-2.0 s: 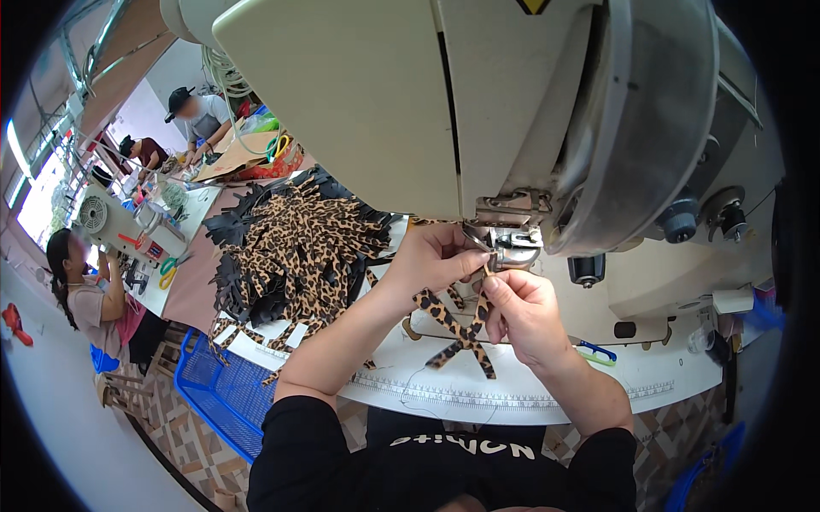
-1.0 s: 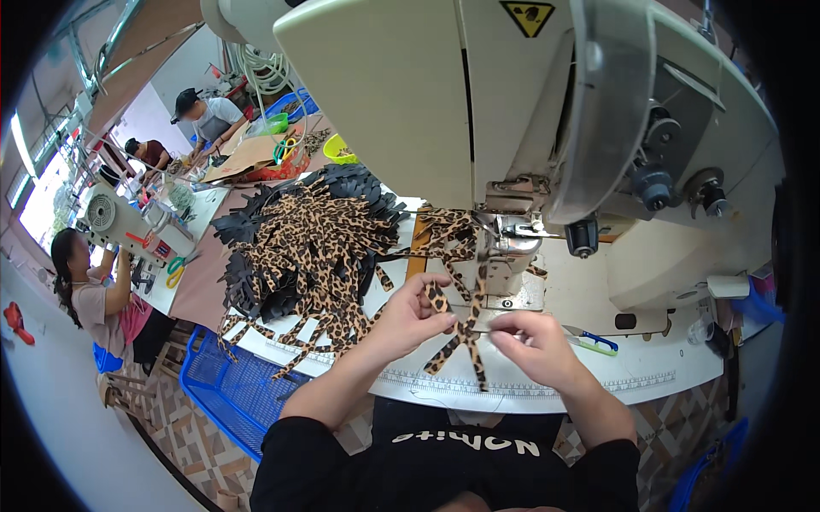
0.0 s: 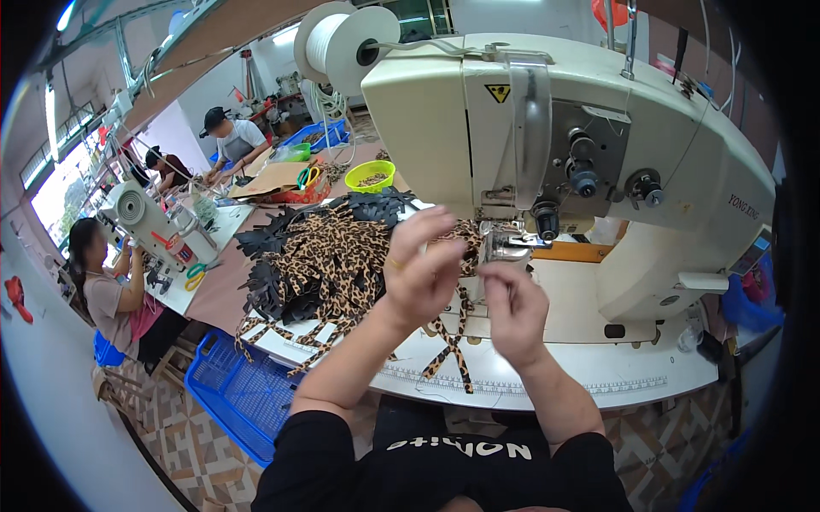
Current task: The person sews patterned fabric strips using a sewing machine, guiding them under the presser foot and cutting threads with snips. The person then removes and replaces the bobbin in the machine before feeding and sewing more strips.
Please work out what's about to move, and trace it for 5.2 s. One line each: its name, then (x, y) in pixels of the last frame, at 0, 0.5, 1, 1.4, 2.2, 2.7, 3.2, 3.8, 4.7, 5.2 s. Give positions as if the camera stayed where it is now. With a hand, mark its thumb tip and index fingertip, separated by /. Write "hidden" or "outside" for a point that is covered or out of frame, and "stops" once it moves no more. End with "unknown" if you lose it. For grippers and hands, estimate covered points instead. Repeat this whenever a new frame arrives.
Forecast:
blue and green thread snips: hidden hidden (512, 260) (533, 275) (509, 256) (535, 272) (540, 274) (543, 277) (535, 268) (517, 262)
left hand: (458, 250)/(459, 243) (478, 281)/(482, 272) (477, 253)/(479, 245) (474, 232)/(476, 226) (480, 233)/(484, 217) (501, 273)/(509, 254) (485, 237)/(483, 229) (484, 236)/(483, 227) (490, 232)/(489, 225) (488, 233)/(490, 222)
right hand: (487, 282)/(483, 260) (535, 301)/(544, 274) (519, 277)/(524, 257) (538, 289)/(544, 262) (504, 220)/(499, 231) (511, 259)/(509, 257) (526, 257)/(517, 252) (528, 262)/(520, 256) (516, 250)/(513, 241) (508, 248)/(508, 227)

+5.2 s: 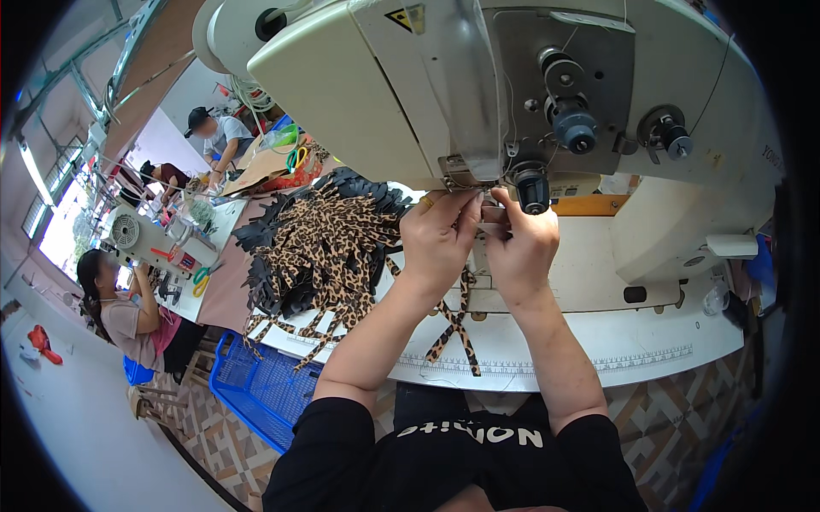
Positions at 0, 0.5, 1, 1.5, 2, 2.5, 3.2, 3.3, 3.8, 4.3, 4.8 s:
blue and green thread snips: (510, 233) (511, 250) (546, 268) (568, 274) (570, 274) (569, 275) (566, 276) (563, 272) (583, 290) (596, 303) (606, 312)
left hand: (474, 200)/(474, 187) (484, 245)/(501, 224) (474, 213)/(474, 203) (474, 213)/(475, 202) (473, 213)/(475, 200) (473, 214)/(476, 202) (473, 213)/(477, 201) (474, 213)/(478, 201) (466, 227)/(479, 198) (459, 191)/(457, 176) (340, 287)/(338, 276)
right hand: (501, 214)/(498, 190) (496, 231)/(503, 227) (521, 255)/(527, 247) (548, 254)/(546, 253) (548, 255)/(547, 254) (547, 256)/(547, 255) (546, 254)/(545, 254) (544, 251)/(542, 251) (503, 214)/(496, 196) (603, 241)/(606, 234) (564, 285)/(570, 281)

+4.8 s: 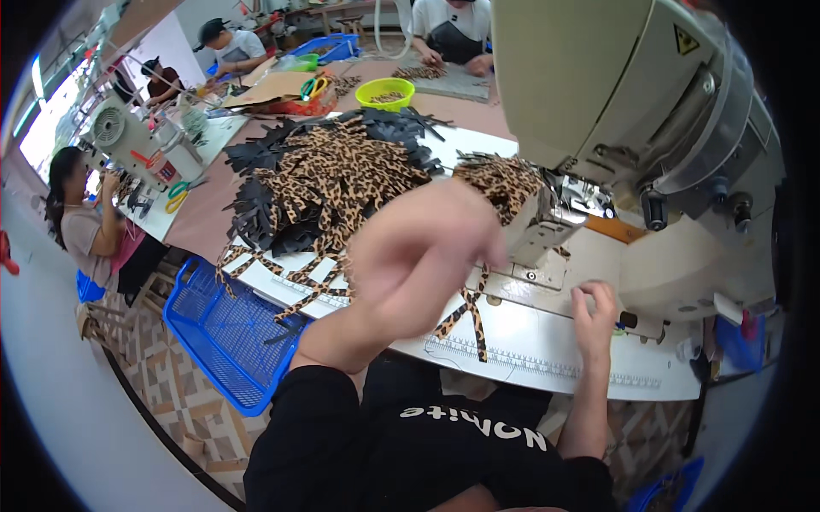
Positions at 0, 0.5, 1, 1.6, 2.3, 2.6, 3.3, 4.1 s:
left hand: (473, 245)/(487, 232) outside outside (467, 312)/(473, 291) (470, 317)/(475, 298) (472, 320)/(476, 290) (476, 279)/(468, 250) (481, 278)/(473, 274)
right hand: (578, 293)/(584, 290) (673, 359)/(686, 292) (473, 283)/(481, 268) (547, 395)/(558, 371) (552, 361)/(562, 374) (554, 353)/(559, 370) (535, 368)/(544, 374) (516, 341)/(528, 309)

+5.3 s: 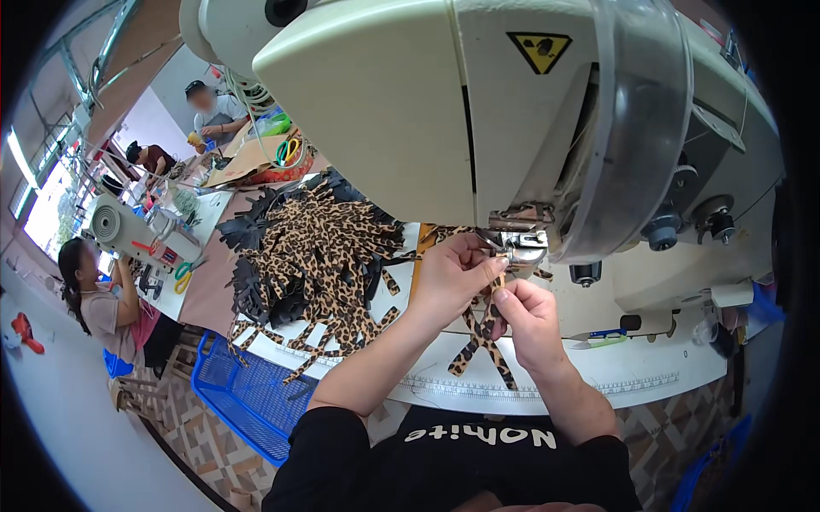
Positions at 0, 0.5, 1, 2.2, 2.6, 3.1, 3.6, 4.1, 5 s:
leopard-print crossed fabric strip: (482, 334) (479, 318) (493, 293) (497, 279) (498, 262) (463, 260) (470, 301) (493, 314) (502, 266)
left hand: (503, 256)/(497, 249) (490, 297)/(483, 287) (493, 285)/(491, 273) (490, 282)/(499, 271) (488, 267)/(495, 257) (486, 234)/(490, 216) (479, 285)/(476, 279) (504, 278)/(501, 267) (488, 268)/(485, 261)
right hand: (500, 290)/(494, 305) (491, 315)/(484, 310) (510, 297)/(506, 289) (508, 290)/(508, 264) (508, 291)/(509, 262) (520, 310)/(522, 285) (497, 312)/(500, 290) (517, 314)/(517, 305) (539, 267)/(536, 261)

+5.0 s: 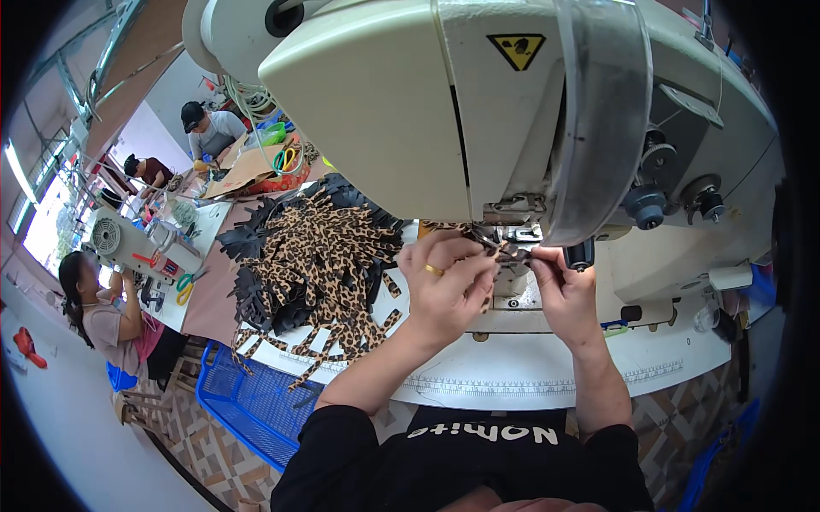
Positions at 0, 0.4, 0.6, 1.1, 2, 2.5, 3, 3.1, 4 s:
leopard-print crossed fabric strip: (500, 262) (498, 278) (496, 270) (465, 249) (491, 303) (501, 284) (514, 262) (509, 263) (467, 258)
left hand: (486, 264)/(482, 258) (484, 281)/(499, 266) (483, 271)/(494, 255) (489, 246)/(493, 231) (496, 268)/(496, 257) (496, 266)/(491, 256) (504, 280)/(509, 268) (501, 284)/(509, 270) (481, 247)/(488, 237)
right hand: (536, 262)/(533, 256) (505, 281)/(508, 274) (503, 272)/(506, 264) (511, 297)/(510, 295) (515, 323)/(510, 306) (533, 297)/(524, 286) (527, 272)/(521, 259) (517, 277)/(518, 261) (506, 289)/(507, 274)

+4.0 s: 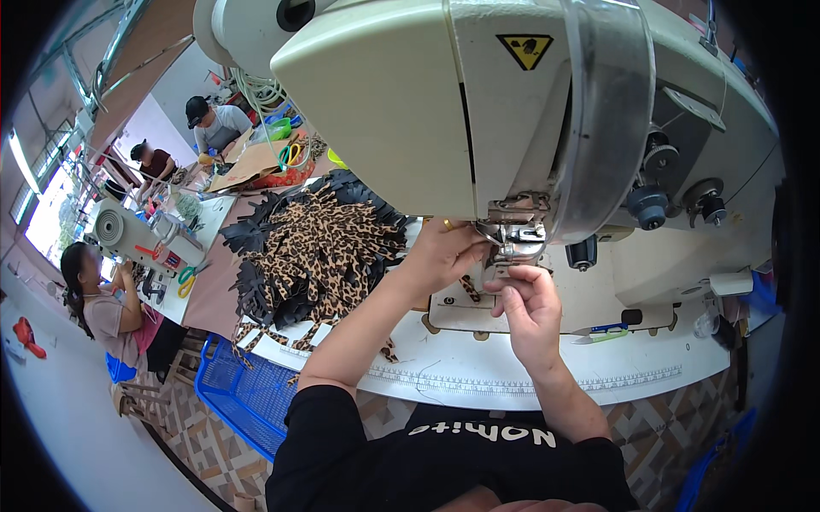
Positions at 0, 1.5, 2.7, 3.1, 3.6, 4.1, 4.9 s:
leopard-print crossed fabric strip: (470, 256) (499, 294) (501, 286) (497, 273) (464, 245) (457, 225) (444, 227)
left hand: (484, 246)/(491, 236) (499, 256)/(497, 251) (497, 285)/(507, 269) (491, 278)/(498, 264) (477, 240)/(483, 226) (481, 185)/(485, 176) (370, 270)/(358, 249)
right hand: (508, 288)/(509, 273) (545, 284)/(539, 276) (509, 302)/(509, 279) (507, 282)/(509, 261) (503, 302)/(500, 287) (508, 307)/(503, 297) (477, 329)/(471, 321)

